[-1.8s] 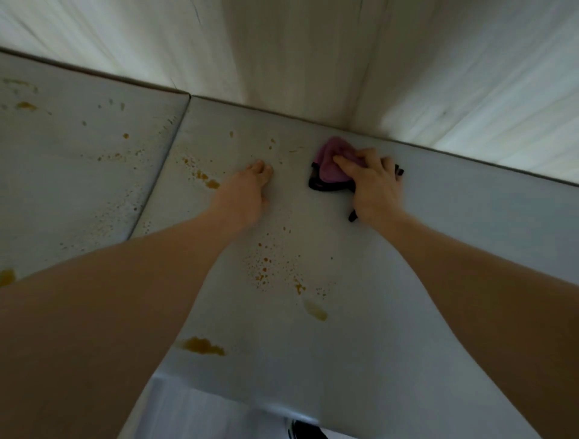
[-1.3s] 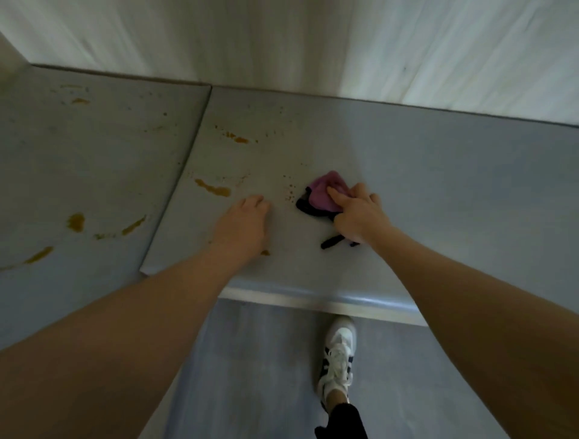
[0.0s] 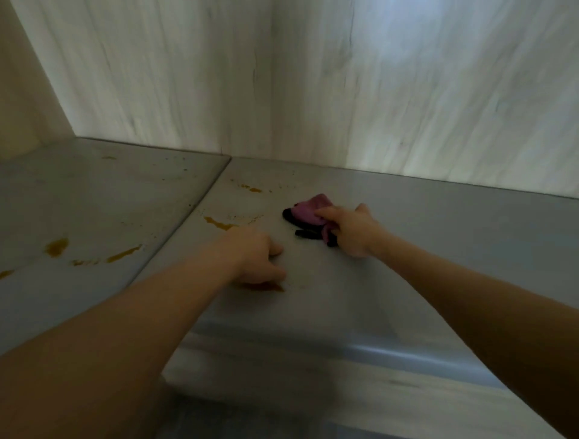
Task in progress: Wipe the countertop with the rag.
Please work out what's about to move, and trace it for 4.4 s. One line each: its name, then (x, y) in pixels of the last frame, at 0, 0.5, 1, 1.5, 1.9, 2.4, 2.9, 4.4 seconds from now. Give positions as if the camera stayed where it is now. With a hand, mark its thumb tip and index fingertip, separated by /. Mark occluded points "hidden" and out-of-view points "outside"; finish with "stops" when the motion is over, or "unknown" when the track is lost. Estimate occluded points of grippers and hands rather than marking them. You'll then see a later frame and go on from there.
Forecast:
purple rag with black trim: (311, 217) (301, 231) (266, 263) (287, 269) (291, 265) (275, 257) (237, 257) (184, 276)
left hand: (284, 270)/(277, 250) (283, 267)/(285, 243) (209, 277)/(208, 267) (210, 276)/(211, 263) (210, 275)/(214, 255) (161, 271)/(166, 264) (156, 277)/(161, 265) (162, 220)/(169, 222)
right hand: (332, 226)/(316, 207) (321, 248)/(306, 222) (287, 284)/(274, 254) (300, 291)/(290, 263) (306, 279)/(301, 264) (287, 274)/(283, 256) (262, 266)/(245, 244) (166, 258)/(162, 245)

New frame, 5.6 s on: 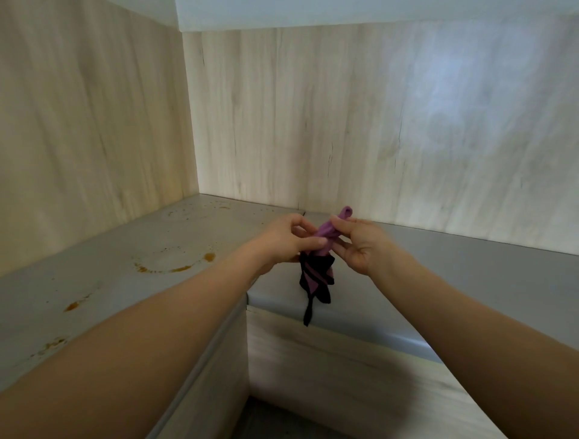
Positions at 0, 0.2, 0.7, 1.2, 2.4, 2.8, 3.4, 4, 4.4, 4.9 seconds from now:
purple rag with black trim: (319, 258) (318, 252) (327, 270) (319, 268) (325, 284) (325, 274) (319, 268) (327, 276) (284, 285) (338, 276)
left hand: (327, 242)/(319, 234) (301, 222)/(311, 224) (298, 208)/(289, 207) (320, 236)/(328, 235) (290, 254)/(298, 258) (268, 280)/(268, 272) (268, 284)/(269, 276) (247, 285)/(252, 280) (248, 285)/(251, 279) (302, 267)/(307, 263)
right hand: (325, 221)/(331, 219) (331, 215)/(333, 218) (325, 232)/(318, 236) (331, 240)/(329, 226) (334, 277)/(330, 272) (321, 278)/(323, 260) (321, 283)/(311, 258) (320, 277)/(322, 261) (290, 296)/(278, 273) (341, 280)/(334, 262)

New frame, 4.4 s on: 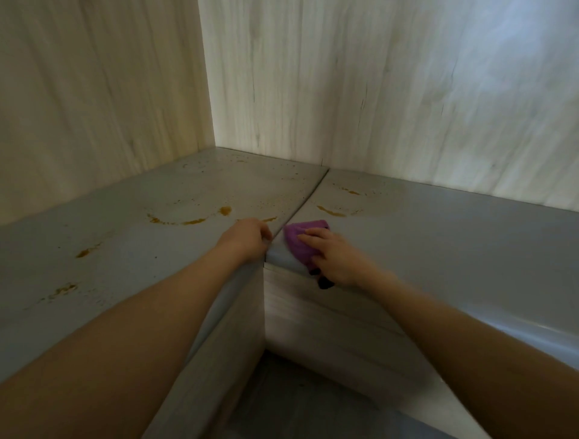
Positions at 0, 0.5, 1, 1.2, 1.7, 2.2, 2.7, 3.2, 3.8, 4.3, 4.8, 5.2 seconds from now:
purple rag with black trim: (306, 243) (366, 237) (380, 222) (404, 206) (403, 201) (408, 184) (390, 182) (386, 181) (361, 177) (337, 178) (341, 174) (373, 180)
left hand: (266, 241)/(269, 236) (326, 226)/(331, 221) (329, 232)/(331, 224) (329, 232)/(331, 225) (361, 198)/(367, 191) (370, 201)/(368, 191) (368, 201)/(367, 193) (343, 185)/(342, 185) (327, 190)/(323, 187) (326, 190)/(323, 188) (327, 189)/(322, 189) (324, 192)/(317, 193)
right hand: (312, 255)/(299, 231) (370, 241)/(362, 221) (376, 226)/(374, 208) (395, 208)/(401, 197) (395, 204)/(398, 190) (404, 188)/(406, 177) (387, 181)/(390, 172) (385, 180)/(386, 171) (363, 176)/(359, 167) (341, 177)/(333, 169) (347, 175)/(340, 164) (378, 181)/(367, 174)

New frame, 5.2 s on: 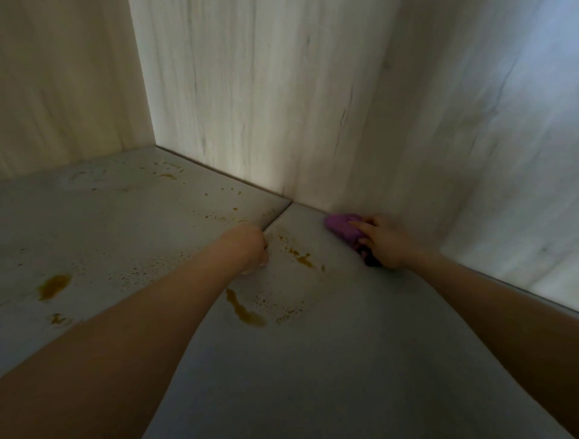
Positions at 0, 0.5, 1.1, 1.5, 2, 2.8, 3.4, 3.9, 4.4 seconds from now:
purple rag with black trim: (349, 234) (334, 261) (338, 246) (302, 282) (331, 302) (285, 285) (305, 268) (302, 242) (305, 223)
left hand: (263, 249)/(259, 245) (263, 249)/(257, 245) (262, 249)/(262, 240) (255, 249)/(257, 239) (328, 266)/(322, 259) (296, 302)/(302, 271) (314, 285)/(319, 259) (313, 255)/(315, 230) (319, 226)/(310, 204)
right hand: (354, 237)/(342, 221) (347, 266)/(337, 237) (343, 255)/(342, 228) (314, 294)/(305, 257) (336, 288)/(310, 271) (348, 258)/(339, 255) (349, 253)/(341, 250) (337, 247)/(335, 246) (339, 242)/(335, 242)

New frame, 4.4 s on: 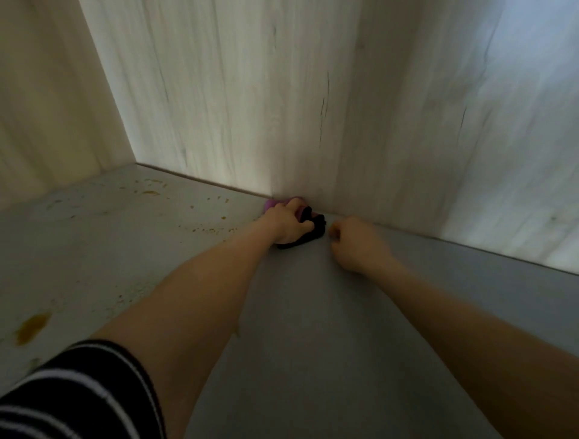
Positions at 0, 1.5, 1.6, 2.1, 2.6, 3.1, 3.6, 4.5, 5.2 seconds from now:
purple rag with black trim: (298, 223) (225, 297) (208, 315) (219, 301) (135, 403) (158, 372) (163, 361) outside (92, 345)
left hand: (312, 224)/(301, 202) (258, 310)/(249, 277) (246, 331)/(237, 292) (247, 305)/(232, 271) (180, 421)/(170, 365) (193, 385)/(181, 332) (197, 360)/(180, 326) outside/(105, 435) (87, 340)/(118, 359)
right hand: (336, 238)/(332, 239) (302, 267)/(301, 256) (302, 276)/(300, 262) (301, 304)/(297, 274) (263, 382)/(256, 340) (267, 395)/(265, 352) (256, 408)/(263, 351) outside/(273, 434) (52, 382)/(74, 333)

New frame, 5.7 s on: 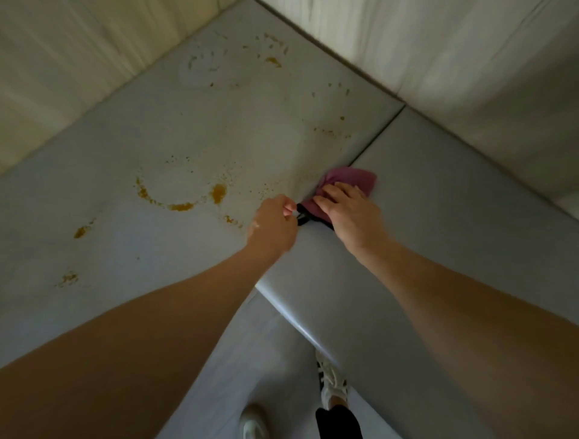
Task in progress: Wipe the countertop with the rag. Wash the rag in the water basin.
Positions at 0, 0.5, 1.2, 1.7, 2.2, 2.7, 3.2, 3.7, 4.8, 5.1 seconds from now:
purple rag with black trim: (339, 191) (400, 117) (399, 116) (322, 199) (264, 257) outside hidden hidden hidden hidden
left hand: (283, 214)/(293, 208) (342, 188)/(347, 166) (337, 199)/(346, 170) (266, 266)/(269, 236) (215, 328)/(215, 300) outside unknown
right hand: (331, 215)/(326, 213) (403, 117)/(403, 117) (388, 126)/(388, 125) (307, 212)/(304, 208) (250, 273)/(249, 265) outside outside unknown

